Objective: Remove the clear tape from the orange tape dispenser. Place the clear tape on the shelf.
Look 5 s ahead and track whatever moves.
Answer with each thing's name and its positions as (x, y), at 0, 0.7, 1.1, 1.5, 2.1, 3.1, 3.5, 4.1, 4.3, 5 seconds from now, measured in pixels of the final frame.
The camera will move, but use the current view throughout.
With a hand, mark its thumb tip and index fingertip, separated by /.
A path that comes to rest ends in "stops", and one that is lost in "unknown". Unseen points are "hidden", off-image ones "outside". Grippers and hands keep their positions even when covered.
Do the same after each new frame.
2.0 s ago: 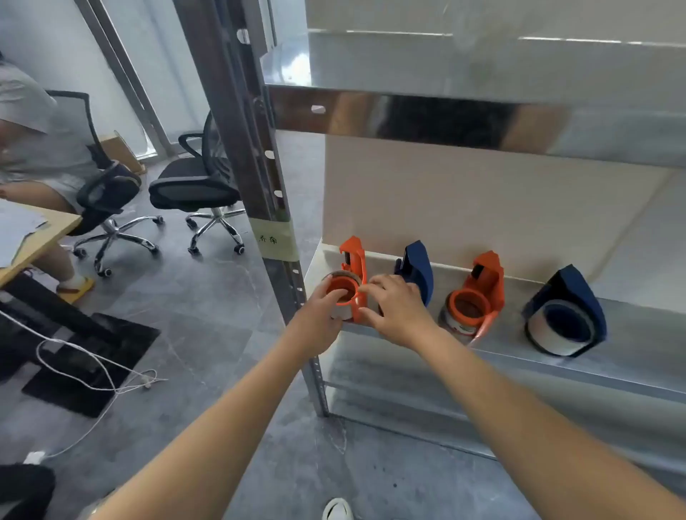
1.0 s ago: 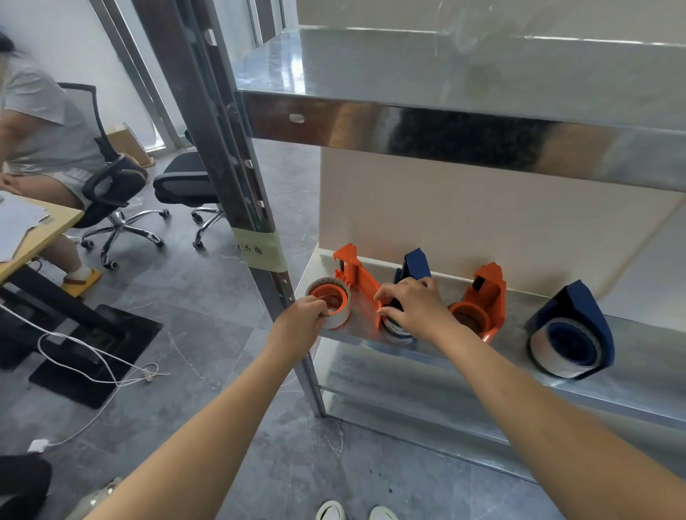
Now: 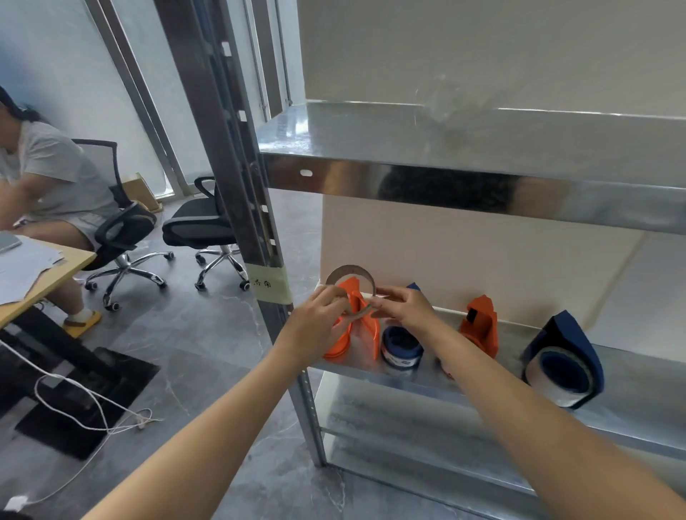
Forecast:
thin clear tape roll: (350, 292) (372, 299) (384, 312) (523, 337) outside hidden hidden hidden outside outside
left hand: (353, 316)/(348, 306) (357, 304)/(352, 295) (369, 314)/(365, 303) (491, 329)/(490, 314) outside outside unknown
right hand: (366, 301)/(369, 291) (398, 302)/(397, 293) (410, 321)/(410, 304) (545, 355)/(548, 335) outside unknown

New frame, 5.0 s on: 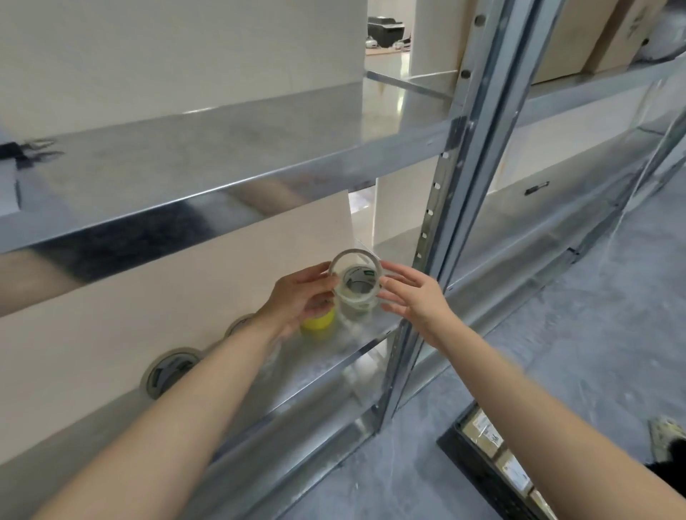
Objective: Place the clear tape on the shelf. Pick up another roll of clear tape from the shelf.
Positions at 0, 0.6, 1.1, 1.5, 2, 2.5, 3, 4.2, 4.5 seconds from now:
thin clear tape roll: (356, 276) (326, 274) (311, 273) (349, 286) (361, 295) (358, 301) stops
thick clear tape roll with green logo: (359, 286) (359, 286) (362, 278) (382, 251) (384, 254) (375, 269) (359, 291) (165, 364) (55, 467)
left hand: (339, 281)/(338, 268) (310, 278)/(307, 267) (294, 273)/(290, 265) (337, 289)/(327, 283) (350, 282)/(345, 288) (357, 254)/(357, 269) (344, 296)/(348, 280) (134, 390)/(120, 369) outside
right hand: (379, 280)/(378, 264) (389, 303)/(375, 286) (366, 288)/(368, 285) (390, 263)/(391, 262) (398, 266)/(399, 268) (386, 292)/(388, 285) (373, 286)/(386, 262) (182, 361)/(173, 328) (75, 456)/(55, 422)

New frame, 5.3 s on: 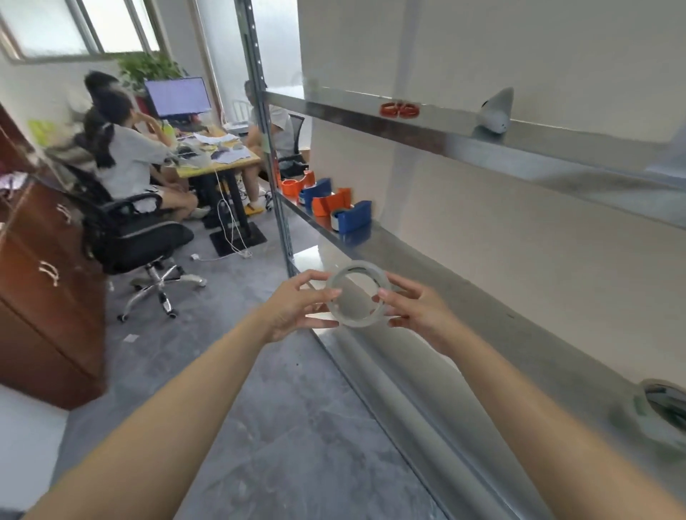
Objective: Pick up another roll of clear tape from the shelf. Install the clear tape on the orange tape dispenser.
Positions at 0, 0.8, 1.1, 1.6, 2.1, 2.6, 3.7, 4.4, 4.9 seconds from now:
thick clear tape roll with green logo: (358, 293) (262, 278) (246, 271) (251, 238) (270, 195) (275, 181) (271, 164) (281, 170) (282, 174)
left hand: (341, 297)/(339, 283) (244, 281)/(249, 271) (228, 273)/(236, 266) (236, 239)/(242, 236) (259, 192)/(263, 194) (264, 179)/(266, 178) (264, 162)/(267, 165) (274, 173)/(276, 175) (276, 173)/(276, 175)
right hand: (375, 294)/(377, 273) (278, 273)/(282, 258) (260, 265)/(264, 253) (263, 232)/(264, 223) (279, 189)/(283, 185) (282, 176)/(286, 175) (276, 161)/(283, 165) (283, 170)/(285, 169) (295, 173)/(294, 169)

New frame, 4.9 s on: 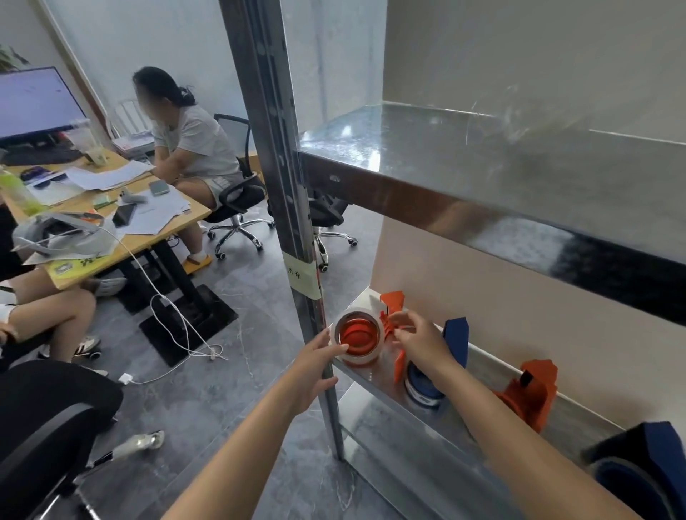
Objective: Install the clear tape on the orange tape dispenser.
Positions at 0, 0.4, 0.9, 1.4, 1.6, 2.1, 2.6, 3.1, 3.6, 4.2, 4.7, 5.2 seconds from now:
orange tape dispenser: (384, 330) (384, 330) (384, 333) (386, 336) (381, 326) (370, 310) (372, 317) (379, 318) (375, 308) (357, 315) (373, 325) (367, 319)
thick clear tape roll with green logo: (359, 335) (361, 333) (359, 337) (363, 342) (367, 345) (373, 330) (380, 354) (385, 364) (373, 350) (354, 357) (371, 388) (363, 384)
left hand: (350, 346)/(331, 326) (355, 348)/(338, 317) (355, 352)/(339, 323) (339, 361)/(344, 330) (338, 357)/(355, 330) (356, 341)/(358, 331) (370, 338)/(383, 339) (374, 338)/(386, 344) (363, 332)/(373, 329) (346, 336)/(358, 340) (362, 349)/(374, 350) (360, 342)/(368, 350)
right hand: (396, 332)/(386, 317) (393, 349)/(364, 334) (395, 335)/(391, 318) (400, 341)/(395, 351) (391, 338)/(382, 338) (392, 331)/(378, 318) (397, 337)/(387, 330) (403, 331)/(395, 333) (396, 326)/(396, 325) (359, 423)/(388, 407) (387, 410)/(396, 436) (380, 357)/(375, 386)

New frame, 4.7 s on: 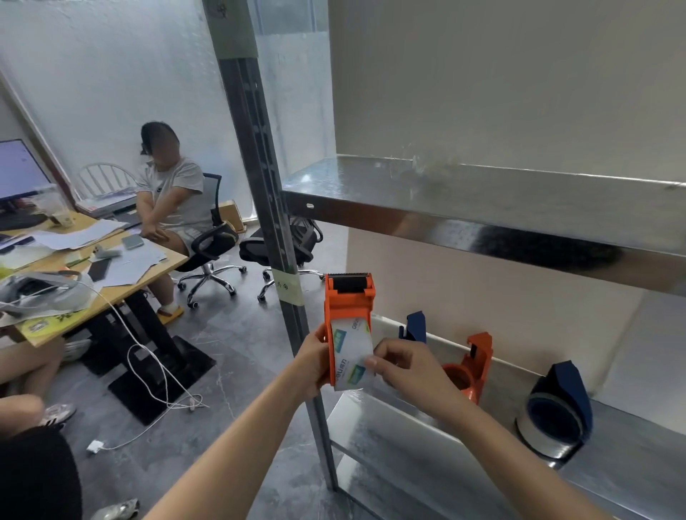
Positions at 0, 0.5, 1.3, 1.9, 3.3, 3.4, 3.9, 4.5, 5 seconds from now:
orange tape dispenser: (348, 318) (343, 310) (346, 316) (346, 317) (341, 310) (343, 310) (343, 313) (354, 341) (355, 346)
thick clear tape roll with green logo: (352, 354) (345, 347) (346, 358) (353, 361) (350, 361) (349, 361) (345, 366) (355, 388) (354, 396)
left hand: (342, 332)/(351, 332) (340, 323)/(346, 327) (338, 320)/(350, 330) (351, 337)/(358, 339) (347, 328)/(373, 323) (351, 347)/(371, 333) (351, 342)/(368, 353) (365, 357)/(376, 361) (368, 357)/(382, 368)
right hand: (364, 359)/(372, 374) (354, 317)/(354, 343) (351, 316)/(354, 335) (349, 327)/(353, 332) (347, 314)/(354, 322) (348, 313)/(355, 323) (342, 321)/(344, 326) (349, 232)/(353, 242) (347, 151)/(359, 166)

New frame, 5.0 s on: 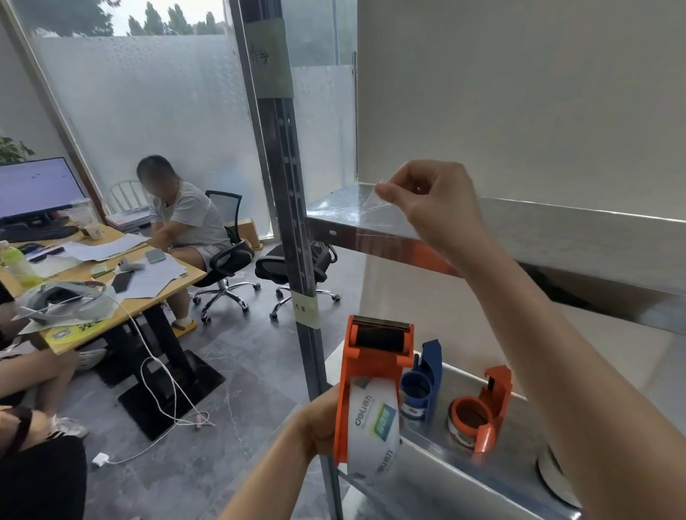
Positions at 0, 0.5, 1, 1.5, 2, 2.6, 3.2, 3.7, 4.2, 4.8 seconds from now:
orange tape dispenser: (373, 373) (351, 369) (322, 352) (304, 332) (301, 318) (302, 306) (291, 292) (289, 281) (294, 281) (299, 288)
thick clear tape roll with green logo: (373, 427) (344, 428) (317, 410) (301, 388) (296, 370) (300, 355) (287, 332) (283, 317) (278, 316) (284, 314)
left hand: (386, 386)/(399, 398) (367, 377)/(392, 387) (333, 366)/(358, 367) (325, 343)/(346, 353) (303, 348)/(330, 349) (307, 334)/(347, 333) (289, 327)/(303, 330) (284, 325)/(298, 317) (275, 308)/(294, 305) (267, 303)/(296, 304)
right hand: (375, 185)/(386, 199) (353, 216)/(360, 227) (313, 264)/(320, 273) (301, 302)/(292, 296) (316, 326)/(298, 320) (319, 321)/(310, 330) (315, 311)/(295, 313) (322, 307)/(308, 305) (318, 314)/(298, 315) (320, 312)/(315, 314)

